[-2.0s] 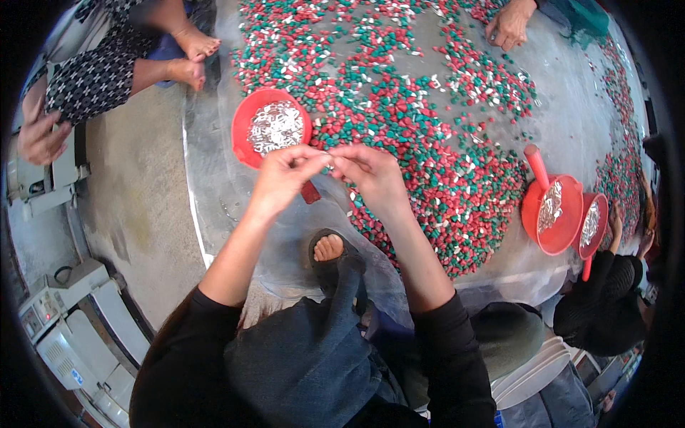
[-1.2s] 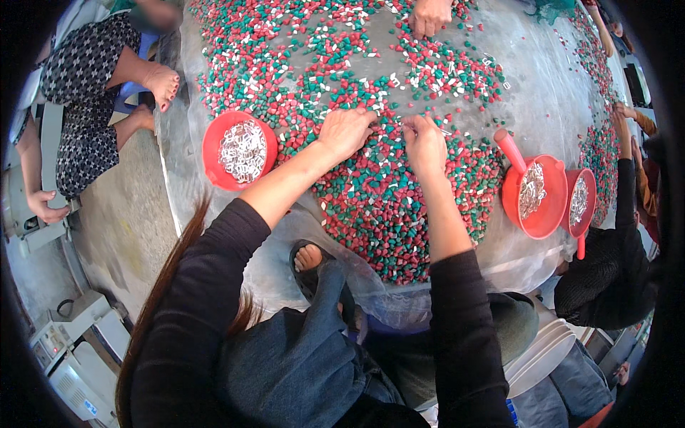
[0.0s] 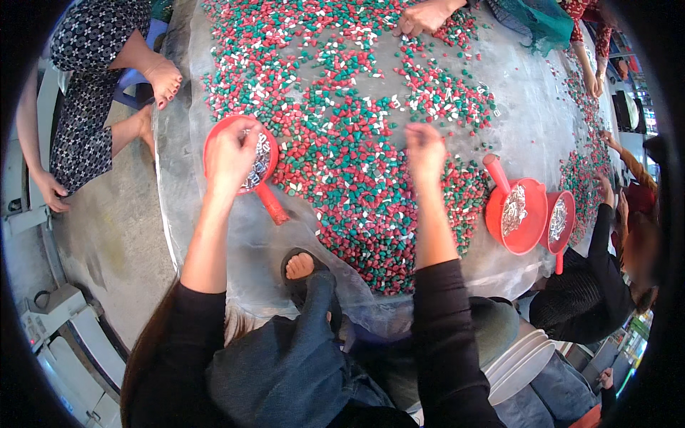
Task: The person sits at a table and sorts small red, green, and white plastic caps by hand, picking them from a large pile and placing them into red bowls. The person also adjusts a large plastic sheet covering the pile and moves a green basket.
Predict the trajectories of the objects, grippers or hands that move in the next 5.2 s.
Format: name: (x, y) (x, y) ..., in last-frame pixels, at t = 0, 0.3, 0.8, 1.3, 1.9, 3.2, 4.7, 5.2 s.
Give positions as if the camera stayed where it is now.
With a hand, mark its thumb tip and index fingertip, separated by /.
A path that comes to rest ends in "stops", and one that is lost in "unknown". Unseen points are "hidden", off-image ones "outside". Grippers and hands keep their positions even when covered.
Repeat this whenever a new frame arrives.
pile of red, green and white caps: (364, 187) (364, 187) (364, 187) (376, 207) (376, 217) (372, 201) stops
bunch of small silver metal pieces: hidden hidden (334, 150) (278, 124) (270, 131) (296, 126) hidden hidden
left hand: (259, 130)/(258, 129) (362, 157)/(366, 160) (331, 126)/(342, 137) (276, 108)/(288, 100) (270, 108)/(286, 106) (295, 105)/(312, 103) (354, 118)/(358, 109) (356, 119)/(355, 112)
right hand: (406, 133)/(407, 128) (440, 154)/(444, 150) (361, 124)/(368, 109) (416, 197)/(410, 190) (417, 229)/(413, 218) (356, 118)/(355, 116) (415, 163)/(419, 162) (412, 166)/(421, 167)

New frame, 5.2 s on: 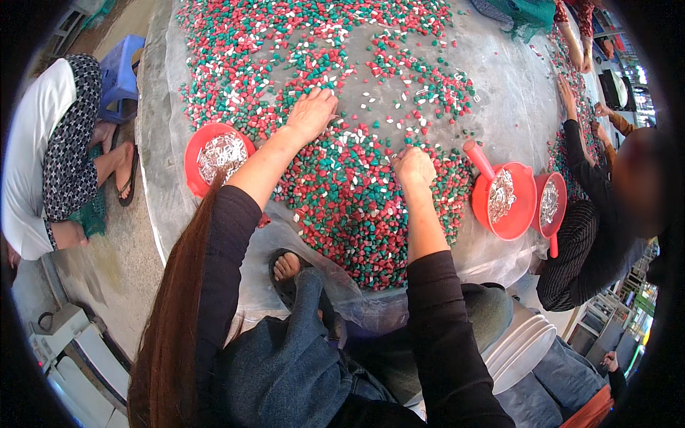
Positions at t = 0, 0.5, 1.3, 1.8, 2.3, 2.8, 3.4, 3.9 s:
bunch of small silver metal pieces: hidden (336, 146) (217, 90) (214, 89) (241, 94) hidden hidden hidden
left hand: (332, 116)/(331, 109) (335, 130)/(344, 131) (208, 71)/(217, 80) (203, 73)/(211, 81) (231, 74)/(240, 83) (271, 97)/(281, 106) (309, 125)/(306, 119) (214, 159)/(211, 154)
right hand: (393, 158)/(403, 159) (380, 155)/(391, 150) (460, 75)/(473, 77) (413, 106)/(418, 98) (360, 119)/(356, 115) (344, 116)/(343, 110) (406, 133)/(412, 128) (253, 156)/(259, 148)

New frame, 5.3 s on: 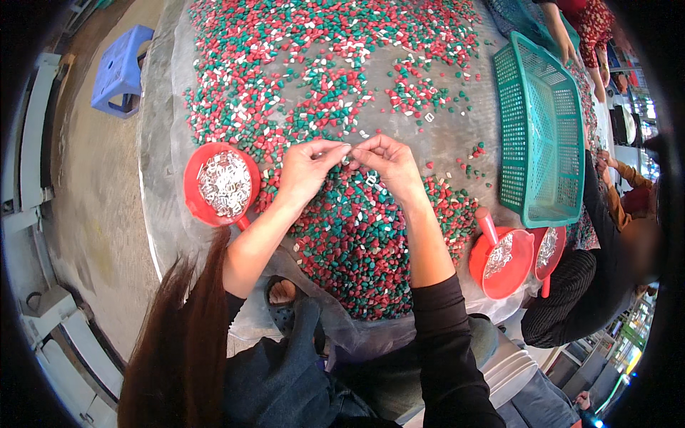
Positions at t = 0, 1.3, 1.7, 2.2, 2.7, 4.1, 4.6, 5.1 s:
left hand: (343, 151)/(343, 148) (230, 180)/(227, 190) (330, 186)/(330, 180) (256, 172)/(257, 161) (358, 196)/(357, 192) (398, 169)/(396, 162) (391, 173)/(387, 169) (243, 187)/(240, 178)
right hand: (367, 150)/(363, 148) (374, 157)/(382, 153) (353, 180)/(351, 177) (372, 185)/(379, 170) (361, 200)/(366, 196) (421, 191)/(425, 192) (419, 194)/(424, 195) (294, 168)/(297, 162)

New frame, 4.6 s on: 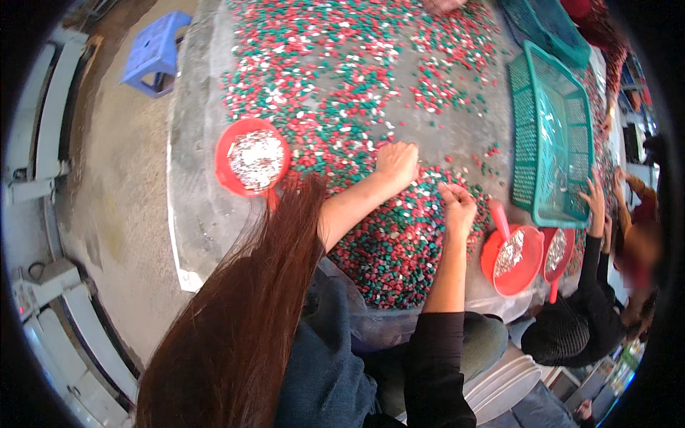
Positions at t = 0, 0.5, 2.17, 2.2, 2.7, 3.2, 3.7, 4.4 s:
pile of red, green and white caps: (391, 230) (391, 230) (391, 230) (391, 230) (391, 230) (391, 230) (391, 230) (369, 179)
left hand: (412, 164)/(408, 160) (275, 161)/(272, 153) (330, 165)/(343, 164) (330, 165)/(342, 164) (331, 162)/(342, 161) (402, 183)/(409, 176) (384, 160)/(394, 151) (293, 124)/(300, 117)
right hand: (437, 185)/(442, 187) (323, 150)/(326, 146) (393, 164)/(399, 162) (394, 162)/(397, 162) (384, 155)/(385, 156) (406, 163)/(393, 154) (580, 177)/(562, 180) (349, 124)/(356, 93)

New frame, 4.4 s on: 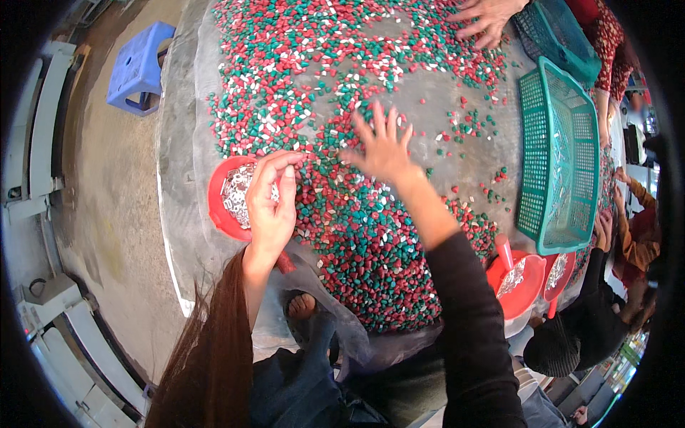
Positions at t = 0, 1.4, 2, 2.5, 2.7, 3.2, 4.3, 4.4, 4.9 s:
red plastic scoop of metal buckles: (243, 197) (243, 197) (243, 197) (243, 197) (243, 197) (243, 197) (192, 223) (184, 224) (195, 231)
pile of red, green and white caps: (375, 230) (379, 262) (386, 250) (368, 259) (374, 263) (389, 271) (372, 263) (385, 255) (412, 243)
left hand: (289, 170)/(297, 159) (241, 167)/(248, 155) (218, 169)/(226, 158) (186, 154)/(189, 140) (186, 161)/(189, 146) (194, 165)/(193, 151) (165, 232)/(163, 219) (160, 236)/(158, 222) (170, 235)/(167, 222)
right hand: (350, 152)/(357, 117) (358, 173)/(349, 149) (330, 245)/(320, 216) (404, 175)/(412, 147) (385, 221)/(388, 193) (372, 176)/(387, 147) (326, 210)/(319, 185) (301, 254)/(288, 233) (359, 284)/(342, 265)

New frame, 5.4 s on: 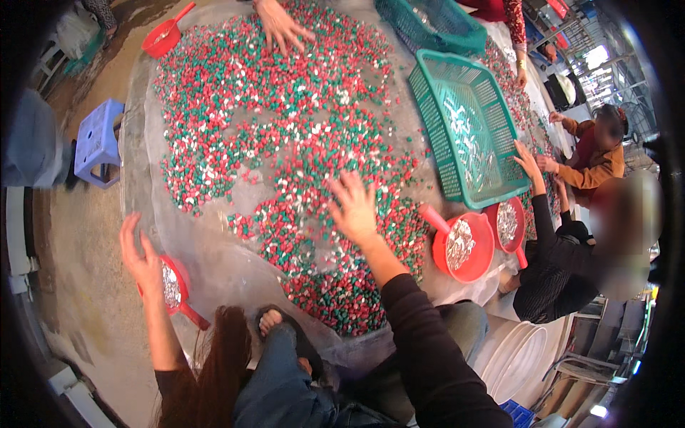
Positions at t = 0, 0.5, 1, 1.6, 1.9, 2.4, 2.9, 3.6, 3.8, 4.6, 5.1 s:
pile of red, green and white caps: (337, 235) (336, 246) (330, 255) (325, 250) (323, 222) stops
left hand: (139, 233)/(136, 216) (264, 184)/(273, 171) (325, 161)/(336, 144) (308, 199)/(307, 192) (305, 204)/(305, 194) (330, 201)/(328, 192) (300, 142)/(299, 129) (352, 97)/(354, 87) (354, 95)/(354, 84) (299, 99)/(300, 96) (154, 261)/(150, 255)
right hand: (331, 207)/(334, 182) (291, 215)/(303, 186) (371, 274)/(386, 255) (352, 222)/(368, 204) (348, 220)/(365, 203) (338, 202)/(341, 193) (478, 148)/(486, 134) (336, 202)/(342, 182) unknown

